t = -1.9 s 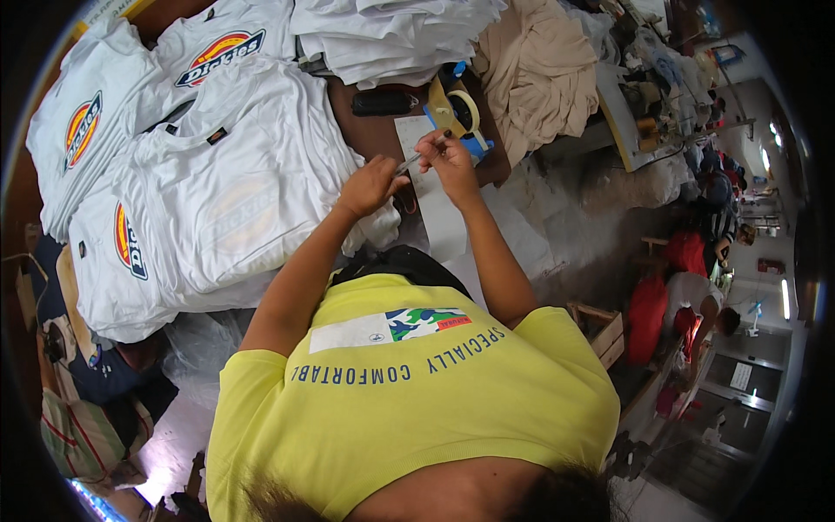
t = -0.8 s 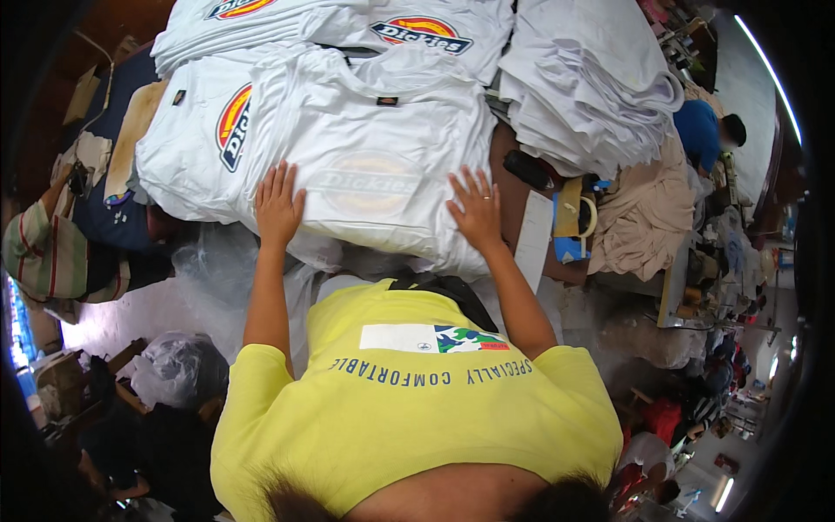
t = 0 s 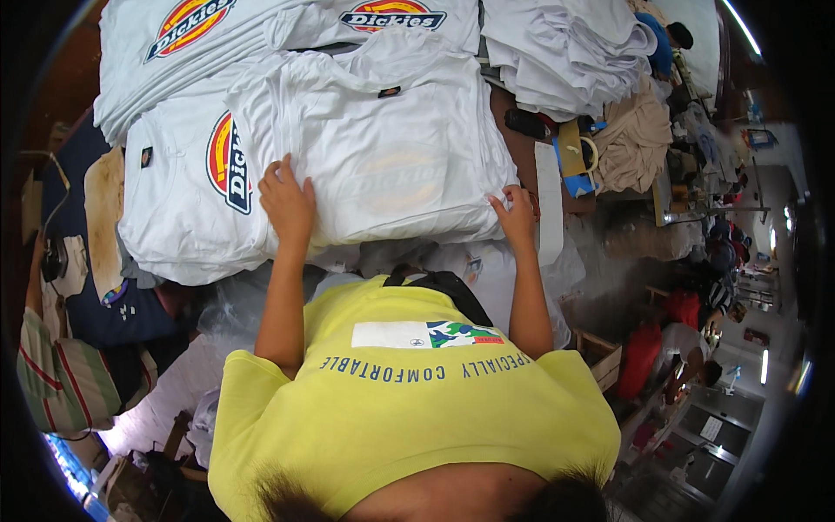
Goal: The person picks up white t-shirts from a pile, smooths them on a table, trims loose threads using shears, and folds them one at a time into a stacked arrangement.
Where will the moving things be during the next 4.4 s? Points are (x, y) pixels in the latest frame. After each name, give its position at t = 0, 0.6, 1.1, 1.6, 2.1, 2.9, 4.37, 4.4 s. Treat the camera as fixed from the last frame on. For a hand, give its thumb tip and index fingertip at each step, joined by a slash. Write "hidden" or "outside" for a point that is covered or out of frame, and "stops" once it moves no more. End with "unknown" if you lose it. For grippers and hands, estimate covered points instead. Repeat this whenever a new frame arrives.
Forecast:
white Dickies t-shirt: (391, 163) (411, 180) (438, 205) (378, 147) (374, 153) (368, 153) (385, 147) (386, 146)
left hand: (308, 180)/(291, 162) (245, 257)/(236, 249) (77, 230)/(74, 208) (259, 176)/(243, 159) (257, 243)/(241, 230) (224, 250)/(216, 245) (293, 225)/(290, 223) (290, 226)/(288, 224)
right hand: (496, 197)/(510, 191) (534, 210)/(540, 202) (622, 144)/(623, 127) (486, 157)/(488, 142) (495, 220)/(500, 201) (512, 216)/(514, 206) (537, 198)/(540, 183) (538, 196)/(542, 180)

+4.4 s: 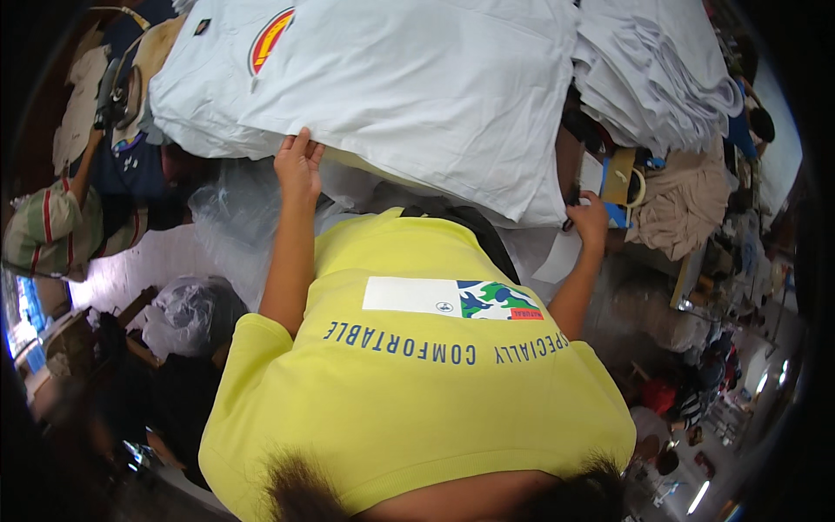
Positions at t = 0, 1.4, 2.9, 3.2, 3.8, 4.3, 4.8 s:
white Dickies t-shirt: (431, 91) (404, 54) (387, 49) (385, 45) (383, 44) (385, 49) (402, 85)
black-handled shears: (573, 198) (352, 131) (318, 117) (325, 118) (315, 118) (304, 114) (515, 130)
left hand: (303, 130)/(302, 128) (298, 127)/(297, 118) (279, 122)/(270, 109) (276, 120)/(266, 108) (273, 121)/(262, 108) (271, 120)/(262, 109) (301, 117)/(310, 121)
right hand: (567, 206)/(577, 193) (374, 151)/(361, 125) (330, 150)/(332, 108) (344, 143)/(336, 114) (335, 140)/(325, 111) (323, 136)/(317, 108) (489, 149)/(512, 133)

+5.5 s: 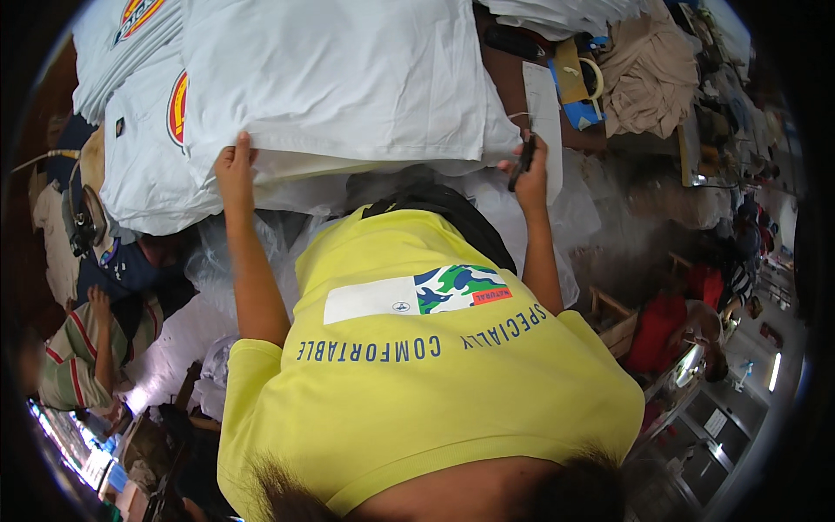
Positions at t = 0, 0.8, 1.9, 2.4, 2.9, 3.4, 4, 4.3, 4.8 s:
white Dickies t-shirt: (339, 76) (329, 63) (320, 60) (328, 66) (299, 60) (291, 37) (294, 66) (286, 66) (282, 67)
black-handled shears: (527, 147) (503, 79) (528, 82) (519, 77) (419, 66) outside (284, 40) (415, 133) (412, 151)
left hand: (244, 134)/(250, 147) (207, 151)/(199, 155) (172, 145)/(178, 141) (159, 171)/(160, 162) (191, 169)/(194, 150) (258, 166)/(257, 161) (372, 135)/(371, 140) (373, 143)/(364, 136) (374, 148)/(366, 133)
right hand: (502, 160)/(524, 136) (483, 96)/(494, 83) (505, 93)/(514, 88) (495, 93)/(508, 80) (417, 92)/(426, 62) outside (290, 73)/(288, 33) (414, 157)/(419, 124) (421, 180)/(426, 146)

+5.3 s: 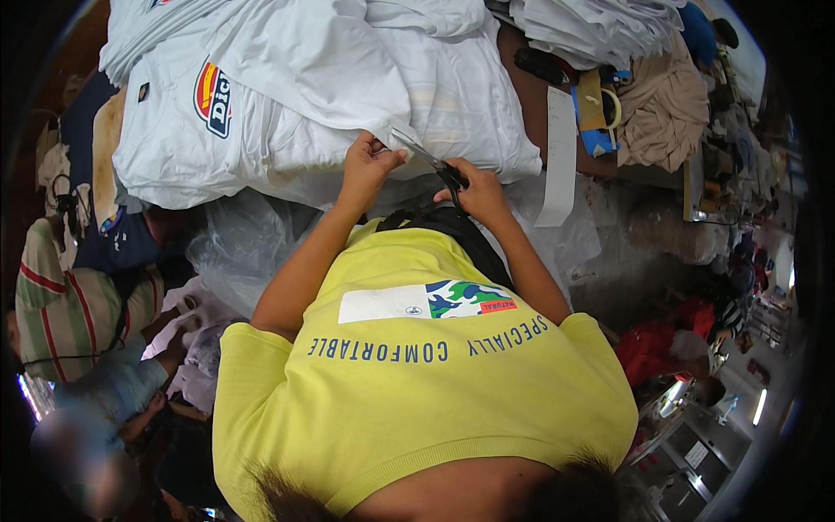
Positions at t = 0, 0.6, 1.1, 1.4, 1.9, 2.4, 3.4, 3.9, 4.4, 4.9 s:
black-handled shears: (438, 164) (430, 152) (432, 153) (428, 149) (420, 143) (417, 138) (417, 138) (407, 131) (395, 124) (380, 116)
left hand: (402, 150)/(394, 133) (397, 149)/(390, 125) (392, 139)/(381, 118) (391, 138)/(379, 115) (387, 137)/(374, 111) (378, 130)/(364, 106) (366, 117)/(351, 95) (357, 114)/(341, 93) (352, 113)/(338, 91) (346, 111)/(329, 90)
right hand: (436, 195)/(447, 163) (431, 192)/(442, 150) (433, 189)/(446, 152) (430, 186)/(442, 151) (425, 180)/(435, 142) (417, 178)/(432, 139) (418, 167)/(429, 138) (406, 163)/(420, 131) (399, 155)/(411, 125) (385, 153)/(400, 117)

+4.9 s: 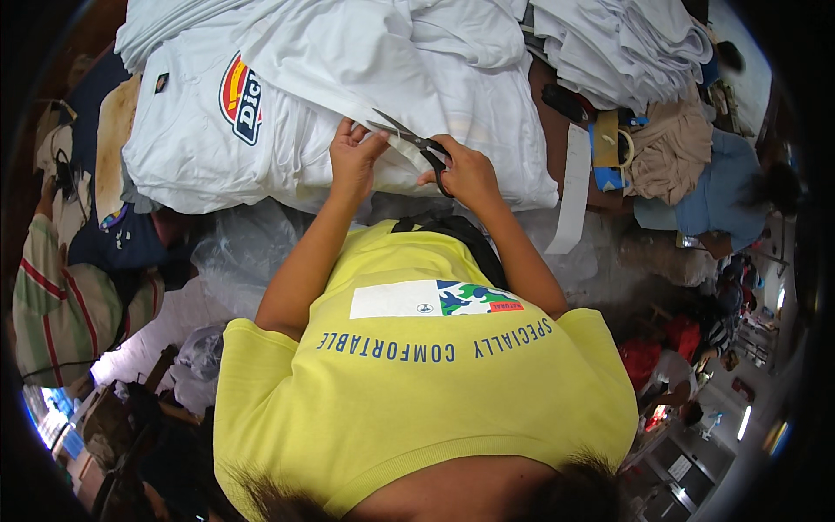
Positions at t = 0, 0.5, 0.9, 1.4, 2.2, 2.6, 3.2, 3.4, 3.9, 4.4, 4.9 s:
white Dickies t-shirt: (357, 59) (357, 65) (364, 68) (362, 69) (403, 81) (386, 74) (462, 83) (433, 64) (443, 75) (432, 109) (414, 189)
black-handled shears: (421, 144) (448, 146) (534, 163) (582, 175) (585, 196) stops
left hand: (385, 133)/(368, 108) (369, 127)/(360, 111) (337, 121)/(332, 108) (325, 111)/(328, 102) (441, 205)/(448, 195) (421, 190)/(424, 185) (398, 90)/(393, 75) (474, 104)/(465, 75) (418, 100)/(407, 70) (393, 164)/(395, 138) (332, 194)/(336, 160)
right hand: (420, 179)/(436, 144) (444, 172)/(460, 149) (517, 173)/(539, 155) (580, 192)/(587, 172) (498, 131)/(497, 123) (398, 135)/(405, 125) (640, 186)/(632, 181) (503, 196)/(493, 182) (492, 88)/(504, 64) (437, 163)/(437, 137) (494, 57)/(512, 32)

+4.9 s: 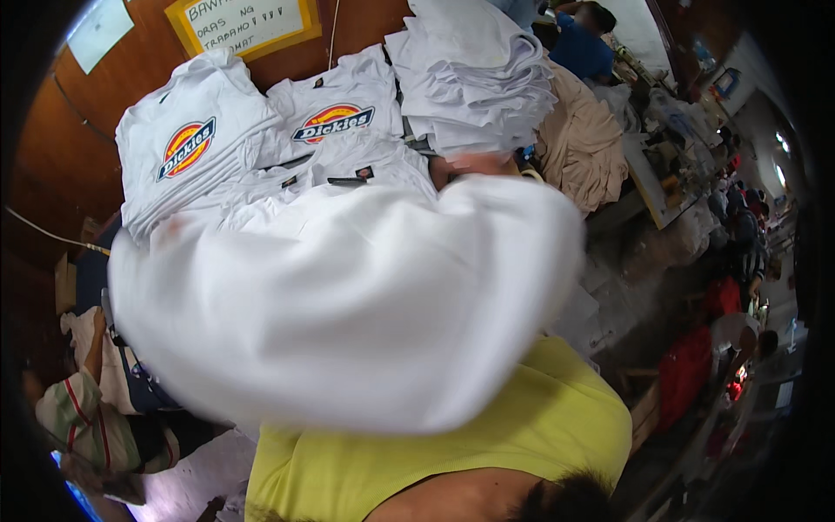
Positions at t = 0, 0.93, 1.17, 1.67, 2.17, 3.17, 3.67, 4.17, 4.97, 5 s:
white Dickies t-shirt: (352, 300) (397, 186) (408, 224) (337, 212) (332, 229) (288, 127) (293, 174) (111, 207) (342, 249) (344, 249)
left hand: (301, 321)/(298, 296) (355, 272)/(345, 236) (271, 276)/(276, 261) (232, 182)/(218, 162) (280, 324)/(285, 317) unknown
right hand: (363, 182)/(371, 156) (453, 120)/(464, 37) (553, 107)/(556, 63) (429, 65)/(428, 62) (436, 280)/(426, 276) outside (486, 6)/(490, 2) (562, 42)/(562, 37) (495, 249)/(501, 245) (496, 248)/(503, 245)

